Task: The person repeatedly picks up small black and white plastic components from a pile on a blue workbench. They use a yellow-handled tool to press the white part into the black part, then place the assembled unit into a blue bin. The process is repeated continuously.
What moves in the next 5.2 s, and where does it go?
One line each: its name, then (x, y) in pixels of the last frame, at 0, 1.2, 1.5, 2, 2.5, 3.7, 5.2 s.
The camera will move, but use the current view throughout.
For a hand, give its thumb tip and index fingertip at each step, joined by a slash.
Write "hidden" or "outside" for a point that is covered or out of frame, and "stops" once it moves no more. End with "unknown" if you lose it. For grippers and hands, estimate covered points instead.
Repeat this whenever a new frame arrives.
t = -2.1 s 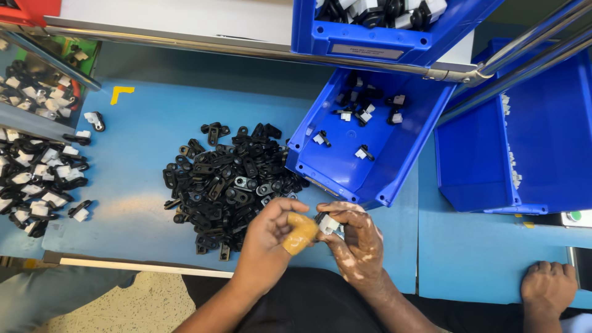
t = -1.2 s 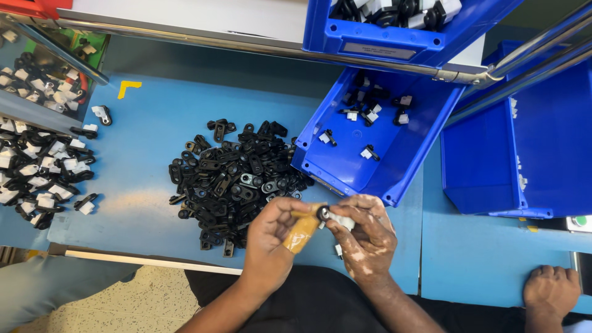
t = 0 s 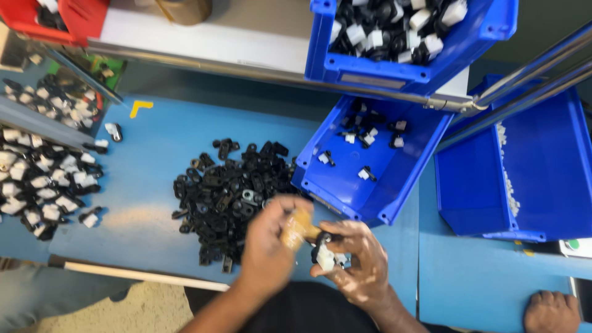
black and white clip assembly: (324, 253) (367, 158) stops
white plastic block with pin: hidden (331, 230) (327, 238) (330, 228) (339, 234) (357, 246) (342, 161)
black plastic bracket: hidden (313, 239) (318, 244) (324, 222) (330, 237) (364, 231) (345, 166)
left hand: (306, 218)/(309, 208) (311, 230)/(319, 228) (317, 236)/(320, 224) (312, 243)/(317, 215) (322, 242)/(320, 231) (353, 233)/(352, 219) (319, 236)/(329, 231)
right hand: (314, 270)/(333, 242) (336, 241)/(337, 226) (333, 243)/(330, 229) (328, 239)/(344, 216) (337, 244)/(354, 227) (345, 260)/(373, 245) (342, 243)/(346, 230)

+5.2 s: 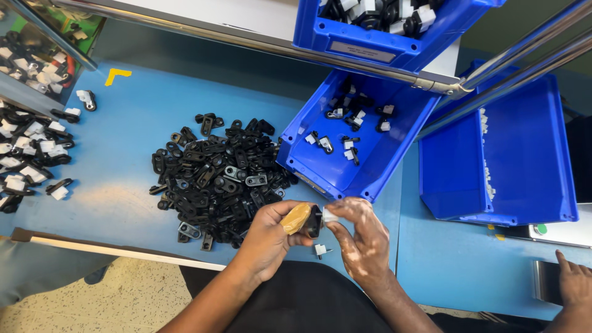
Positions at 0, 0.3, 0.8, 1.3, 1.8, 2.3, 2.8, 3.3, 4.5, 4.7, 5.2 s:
white plastic block with pin: (329, 215) (330, 221) (333, 224) (341, 222) (345, 226) (351, 244) (331, 238) (324, 243) (328, 231) (337, 168) (336, 137)
black plastic bracket: (314, 221) (311, 220) (325, 220) (334, 218) (331, 234) (337, 238) (323, 218) (324, 228) (318, 239) (337, 173) (337, 144)
left hand: (303, 218)/(313, 212) (304, 216)/(314, 223) (318, 233)/(320, 212) (321, 239)/(327, 213) (314, 233)/(311, 211) (319, 242)/(313, 226) (316, 228)/(310, 205) (306, 222)/(309, 207) (314, 224)/(324, 207) (272, 194)/(279, 175) (275, 214)/(280, 200)
right hand: (326, 223)/(330, 210) (331, 228)/(335, 215) (333, 231)/(332, 214) (337, 234)/(342, 215) (335, 235)/(348, 216) (333, 253)/(348, 231) (321, 246)/(328, 223) (309, 250)/(335, 233) (331, 240)/(336, 223) (350, 208)/(359, 190) (320, 233)/(312, 223)

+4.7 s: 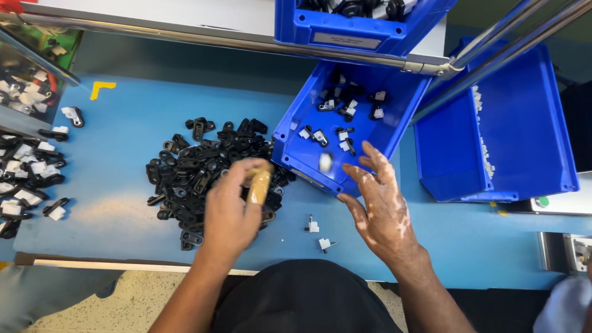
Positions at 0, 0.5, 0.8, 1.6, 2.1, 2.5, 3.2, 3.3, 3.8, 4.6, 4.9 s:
white plastic block with pin: (326, 163) (321, 132) stops
black plastic bracket: (326, 167) (323, 138) stops
white plastic block with pin: (314, 226) (312, 225) (327, 215) (313, 224) (322, 219) (322, 225) (341, 229) (348, 234) (313, 233) (330, 201) (363, 137)
black plastic bracket: hidden (276, 200) (297, 201) (300, 230) (310, 221) (310, 228) (319, 222) (322, 230) (309, 224) (328, 192) (359, 136)
left hand: (263, 194)/(268, 174) (270, 214)/(273, 199) (291, 221)/(300, 191) (300, 222)/(308, 221) (308, 232)/(311, 209) (307, 228)/(306, 211) (311, 234)/(305, 220) (310, 241)/(308, 221) (307, 220)/(305, 207) (267, 200)/(268, 177) (268, 200)/(269, 182)
right hand: (343, 202)/(349, 183) (317, 229)/(308, 220) (335, 209)/(327, 201) (322, 234)/(317, 226) (321, 233)/(326, 207) (316, 240)/(331, 219) (326, 239)/(335, 229) (329, 242)/(338, 229) (310, 246)/(324, 228) (327, 220)/(344, 195) (326, 251)/(323, 231)

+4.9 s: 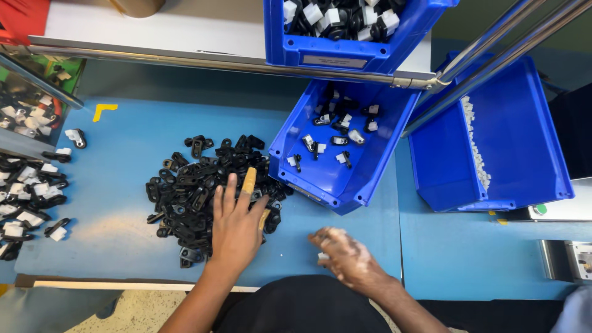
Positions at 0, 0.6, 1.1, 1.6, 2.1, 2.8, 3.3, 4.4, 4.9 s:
white plastic block with pin: (323, 258) (327, 249) (315, 228) (316, 228) (331, 238) outside outside hidden hidden
black plastic bracket: hidden (279, 222) (298, 234) (305, 231) (319, 234) (294, 284) (318, 299) hidden hidden
left hand: (264, 212)/(264, 193) (270, 220)/(277, 208) (296, 227)/(305, 234) (294, 237)/(294, 209) (305, 244)/(302, 227) (281, 284)/(278, 266) (302, 310)/(301, 283) (250, 202)/(256, 194) (241, 206)/(254, 192)
right hand: (324, 260)/(320, 240) (319, 258)/(317, 242) (316, 241)/(312, 231) (313, 242)/(320, 223) (319, 247)/(329, 228) (291, 310)/(303, 285) outside/(323, 309) (317, 231)/(322, 221) (315, 234)/(320, 228)

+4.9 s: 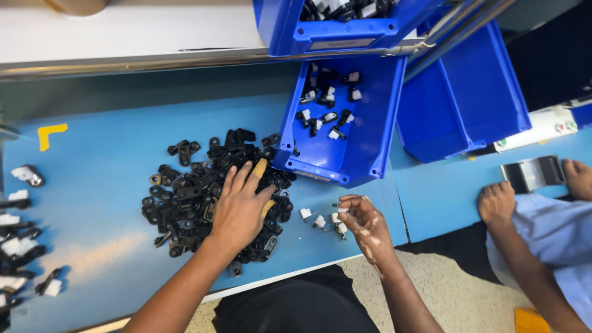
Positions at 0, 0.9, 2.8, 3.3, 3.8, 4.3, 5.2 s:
white plastic block with pin: (343, 210) (360, 219) (383, 240) (357, 243) (341, 261) (342, 258) (324, 134)
black plastic bracket: hidden (341, 230) hidden (345, 228) (341, 239) (338, 244) (325, 129)
left hand: (261, 204)/(271, 187) (332, 224)/(338, 216) (314, 219)/(308, 208) (342, 239)/(335, 224) (329, 247)/(324, 226) (324, 223)/(321, 211) (274, 210)/(269, 196)
right hand: (339, 212)/(342, 206) (363, 223)/(364, 211) (383, 246)/(378, 230) (343, 251)/(352, 235) (321, 276)/(347, 245) (331, 280)/(359, 229) (331, 211)/(340, 193)

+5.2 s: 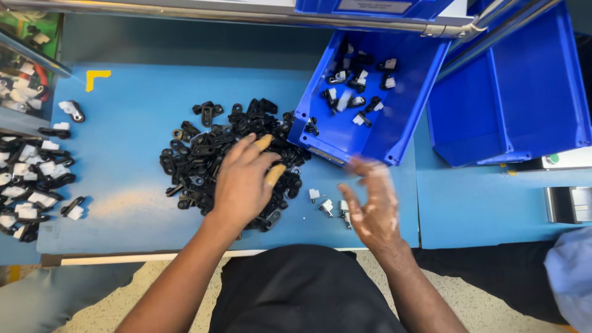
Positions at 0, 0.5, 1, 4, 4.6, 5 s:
white plastic block with pin: hidden (335, 189) (323, 201) hidden (338, 223) (330, 187)
black plastic bracket: hidden (302, 181) (311, 206) hidden (340, 207) (333, 192)
left hand: (279, 172)/(276, 156) (288, 193)/(300, 171) (301, 199)/(306, 200) (151, 247)/(150, 232) (324, 197)/(327, 183) (311, 196)/(319, 175)
right hand: (336, 183)/(350, 166) (326, 198)/(333, 183) (324, 206)/(326, 192) unknown

